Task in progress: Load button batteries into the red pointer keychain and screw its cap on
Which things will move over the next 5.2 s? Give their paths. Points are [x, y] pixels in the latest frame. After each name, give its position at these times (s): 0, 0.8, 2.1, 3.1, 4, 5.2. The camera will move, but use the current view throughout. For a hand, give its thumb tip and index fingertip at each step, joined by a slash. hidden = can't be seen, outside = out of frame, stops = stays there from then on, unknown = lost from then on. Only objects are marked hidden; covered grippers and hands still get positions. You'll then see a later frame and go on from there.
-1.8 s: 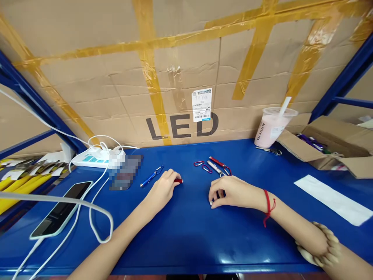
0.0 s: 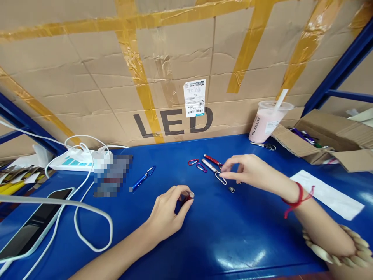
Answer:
red pointer keychain body: [185, 198] [190, 199] [189, 190] [192, 194] [196, 202] [191, 193]
small silver end cap: [231, 189] [210, 192] hidden [198, 186] [201, 202] [194, 193]
left hand: [190, 200]/[191, 196] [190, 198]/[190, 195] [190, 194]/[191, 190] [192, 199]/[191, 197] [192, 207]/[196, 204] [186, 195]/[194, 191]
right hand: [219, 175]/[221, 174] [209, 193]/[210, 192] [202, 182]/[200, 179] [196, 186]/[199, 184] [199, 202]/[202, 205] [197, 197]/[196, 190]

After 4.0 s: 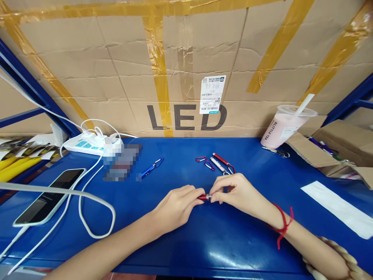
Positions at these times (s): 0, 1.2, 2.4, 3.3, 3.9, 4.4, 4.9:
red pointer keychain body: [202, 198] [197, 187] [201, 201] [199, 200] [200, 201] [197, 190] [196, 188]
small silver end cap: [209, 198] [203, 187] [206, 200] [208, 200] [207, 200] [204, 189] [204, 188]
left hand: [202, 200]/[205, 198] [195, 188]/[204, 186] [198, 200]/[204, 203] [200, 202]/[208, 198] [201, 201]/[207, 201] [198, 192]/[207, 188] [196, 188]/[202, 188]
right hand: [208, 196]/[211, 200] [207, 191]/[206, 184] [206, 198]/[207, 201] [207, 199]/[208, 201] [206, 202]/[210, 204] [204, 192]/[206, 193] [210, 187]/[204, 187]

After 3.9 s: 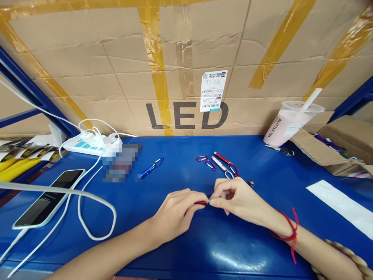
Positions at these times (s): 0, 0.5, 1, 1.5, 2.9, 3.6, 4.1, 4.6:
red pointer keychain body: [201, 203] [198, 191] [196, 189] [198, 200] [196, 197] stops
small silver end cap: [209, 202] [205, 190] [205, 189] [207, 200] [208, 197] stops
left hand: [202, 203]/[208, 203] [199, 194]/[208, 190] [197, 189]/[203, 189] [202, 200]/[202, 207] [206, 200]/[212, 195] [207, 200]/[211, 184] [208, 202]/[207, 177] [208, 201]/[208, 178]
right hand: [207, 204]/[211, 206] [205, 193]/[208, 194] [211, 189]/[206, 188] [207, 198]/[208, 201] [208, 203]/[209, 200] [207, 196]/[205, 190] [209, 194]/[205, 188] [209, 195]/[205, 186]

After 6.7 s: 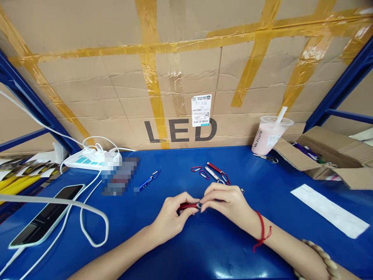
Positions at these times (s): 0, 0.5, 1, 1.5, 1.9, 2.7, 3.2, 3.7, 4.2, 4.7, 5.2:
red pointer keychain body: [189, 205] [189, 210] [190, 205] [184, 193] [183, 196] [181, 195] [180, 196] [180, 195] [198, 197] [191, 188] [186, 184]
small silver end cap: [199, 205] [199, 210] [198, 205] [209, 187] [206, 191] stops
small silver end cap: [242, 190] [242, 190] [242, 190] hidden hidden hidden [224, 182] [214, 182] [211, 183] [208, 177] [207, 177]
left hand: [196, 207]/[198, 206] [196, 212]/[192, 216] [193, 205]/[195, 209] [192, 194]/[196, 188] [193, 192]/[197, 192] [190, 190]/[194, 190] [189, 191]/[194, 191] [188, 191]/[193, 190] [204, 196]/[209, 194] [194, 186]/[200, 185] [192, 182]/[197, 183]
right hand: [202, 205]/[202, 208] [201, 208]/[200, 211] [193, 208]/[199, 210] [210, 185]/[211, 189] [212, 189]/[209, 189] [237, 187]/[241, 185] [228, 184]/[225, 182] [213, 181]/[212, 178] [211, 184]/[208, 179] [212, 177]/[206, 176] [210, 179]/[207, 176]

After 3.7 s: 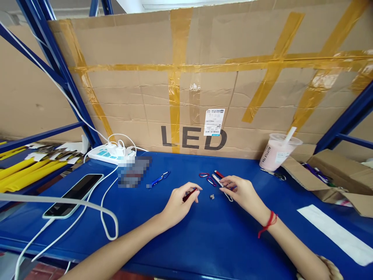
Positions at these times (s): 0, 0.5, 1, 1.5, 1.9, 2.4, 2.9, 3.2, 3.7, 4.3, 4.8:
red pointer keychain body: [190, 194] [207, 197] [201, 188] [197, 185] [203, 193] [206, 205] [207, 208] [208, 205] [204, 195] [204, 197] [203, 202]
small silver end cap: [221, 187] [219, 188] [217, 180] [217, 179] [213, 190] [213, 203] [213, 202] [213, 199] [211, 192] [210, 194] [210, 199]
left hand: [198, 190]/[202, 191] [213, 196]/[217, 196] [204, 187]/[209, 188] [202, 184]/[206, 185] [208, 194]/[210, 196] [208, 204]/[212, 211] [205, 206]/[211, 210] [205, 205]/[212, 206] [204, 196]/[210, 196] [203, 198]/[209, 201] [203, 201]/[204, 205]
right hand: [221, 187]/[219, 184] [218, 189]/[216, 184] [220, 182]/[215, 181] [219, 183]/[216, 181] [213, 192]/[213, 194] [211, 205]/[213, 210] [211, 204]/[216, 220] [208, 203]/[213, 218] [213, 199]/[212, 194] [213, 198]/[212, 197] [213, 201]/[211, 205]

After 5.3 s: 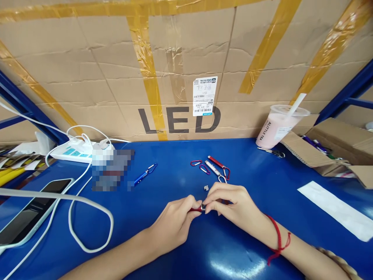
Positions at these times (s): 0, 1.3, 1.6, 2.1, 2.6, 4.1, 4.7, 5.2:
red pointer keychain body: [196, 209] [195, 207] [196, 210] [198, 212] [199, 208] [200, 200] [196, 196] [195, 200]
small silver end cap: [203, 208] [204, 206] [204, 210] [203, 209] [203, 205] [205, 200] [201, 196] [201, 201]
left hand: [196, 209]/[194, 216] [198, 209]/[197, 214] [198, 211]/[196, 219] [197, 213]/[201, 215] [198, 210]/[202, 210] [199, 200]/[208, 197] [194, 198]/[200, 201] [196, 202]/[200, 207]
right hand: [206, 204]/[205, 210] [204, 204]/[206, 207] [205, 205]/[210, 216] [204, 209]/[213, 224] [203, 204]/[211, 220] [205, 203]/[212, 201] [210, 195]/[203, 195] [206, 198]/[203, 200]

